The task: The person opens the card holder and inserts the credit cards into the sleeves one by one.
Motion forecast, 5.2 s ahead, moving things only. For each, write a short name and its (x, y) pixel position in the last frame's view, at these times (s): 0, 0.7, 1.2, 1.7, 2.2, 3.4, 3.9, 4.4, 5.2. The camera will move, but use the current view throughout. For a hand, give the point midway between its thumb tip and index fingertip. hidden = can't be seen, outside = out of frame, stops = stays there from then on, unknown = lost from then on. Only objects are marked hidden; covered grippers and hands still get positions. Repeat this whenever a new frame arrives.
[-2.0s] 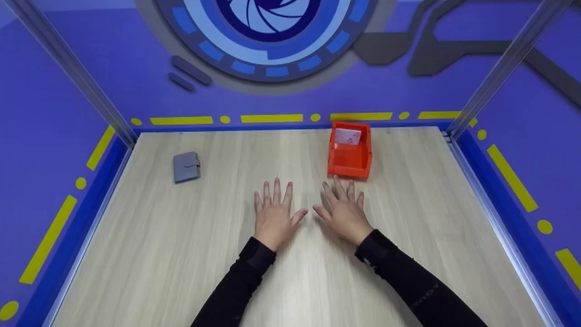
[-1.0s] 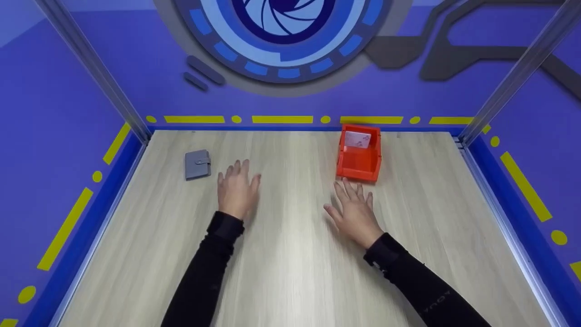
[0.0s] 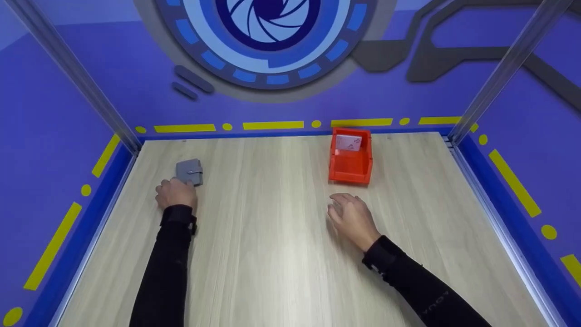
gray card holder: (189, 173) (189, 174) (198, 175) (240, 168) (284, 178) (316, 199) (315, 199) stops
left hand: (188, 188) (191, 187) (197, 183) (239, 177) (279, 188) (313, 215) (314, 214) (311, 211) (307, 212)

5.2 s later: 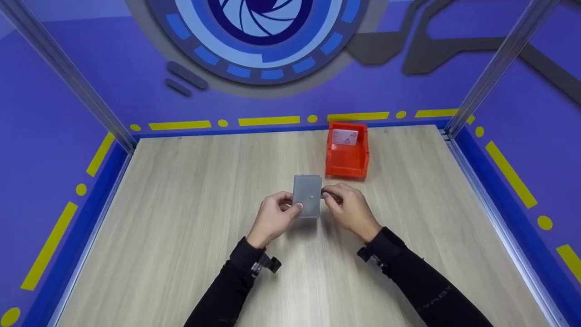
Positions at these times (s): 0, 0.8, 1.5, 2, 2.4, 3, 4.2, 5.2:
gray card holder: (307, 196) (308, 200) (310, 203) (316, 204) (314, 204) (309, 206) (309, 221) (309, 221)
left hand: (304, 207) (305, 210) (307, 206) (310, 211) (304, 212) (293, 207) (285, 220) (286, 219)
right hand: (327, 196) (323, 199) (324, 205) (329, 205) (333, 204) (332, 204) (334, 216) (328, 208)

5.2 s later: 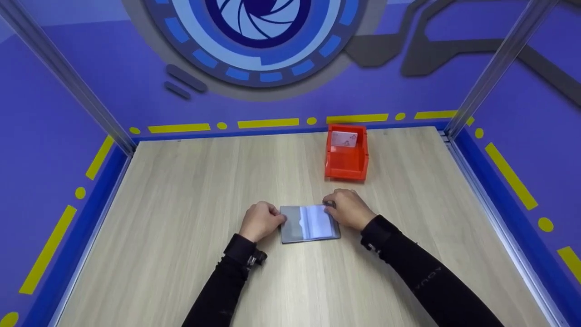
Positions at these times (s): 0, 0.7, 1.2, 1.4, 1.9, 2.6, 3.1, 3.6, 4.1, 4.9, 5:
right hand: (327, 210) (327, 211) (328, 212) (330, 213) (324, 208) (303, 209) (298, 211) (304, 213) (326, 195) (363, 146) (364, 143)

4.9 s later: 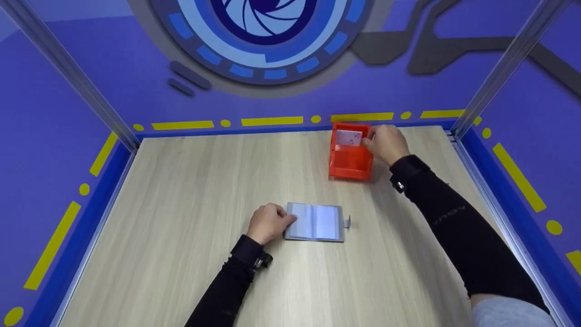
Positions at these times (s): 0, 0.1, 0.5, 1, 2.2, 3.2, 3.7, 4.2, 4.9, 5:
pink credit card: (349, 138) (349, 138) (349, 138) (349, 138) (348, 137) (354, 127) (331, 149) (315, 205) (318, 216) (317, 216)
right hand: (368, 146) (369, 142) (368, 137) (365, 135) (364, 129) (369, 129) (347, 156) (331, 208) (338, 225) (336, 226)

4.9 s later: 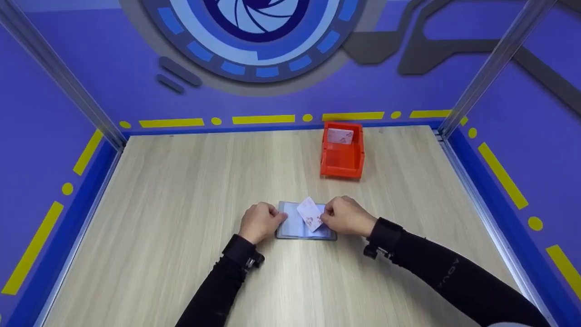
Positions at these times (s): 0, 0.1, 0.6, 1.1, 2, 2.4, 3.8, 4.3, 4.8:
pink credit card: (310, 214) (310, 214) (305, 216) (301, 217) (294, 219) stops
right hand: (330, 224) (328, 224) (322, 228) (318, 231) (313, 232) (308, 235) (325, 209) stops

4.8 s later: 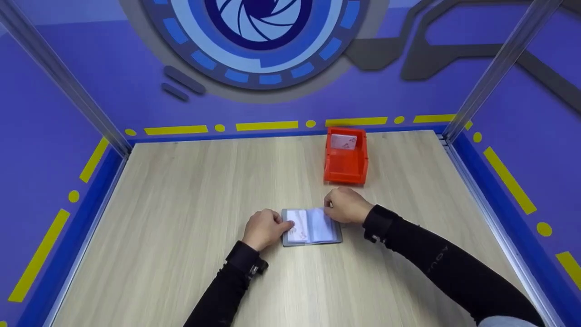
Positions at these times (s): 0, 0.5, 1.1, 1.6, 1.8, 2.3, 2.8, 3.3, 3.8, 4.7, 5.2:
right hand: (330, 214) (319, 210) (303, 213) (299, 214) (299, 216) (304, 197) (340, 160) (368, 142) (363, 141) (360, 135) (361, 133)

